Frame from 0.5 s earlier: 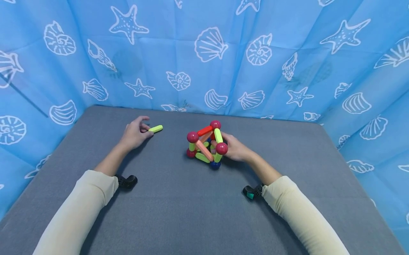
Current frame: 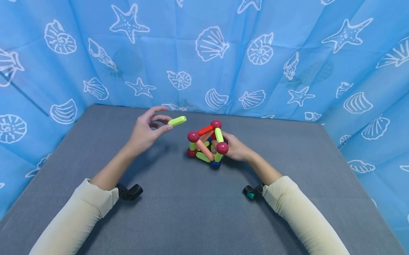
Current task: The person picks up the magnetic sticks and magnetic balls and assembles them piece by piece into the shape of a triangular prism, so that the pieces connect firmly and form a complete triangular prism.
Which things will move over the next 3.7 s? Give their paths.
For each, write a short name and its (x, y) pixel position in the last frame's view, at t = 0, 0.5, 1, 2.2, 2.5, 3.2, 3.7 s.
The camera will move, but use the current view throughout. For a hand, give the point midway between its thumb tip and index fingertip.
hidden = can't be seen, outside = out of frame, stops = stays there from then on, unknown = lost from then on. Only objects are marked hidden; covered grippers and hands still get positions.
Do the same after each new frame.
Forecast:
lime green magnetic stick: (177, 121) (203, 142) (209, 144) stops
left hand: (174, 118) (202, 136) (209, 139) (210, 138) (211, 138) (209, 144) (209, 145)

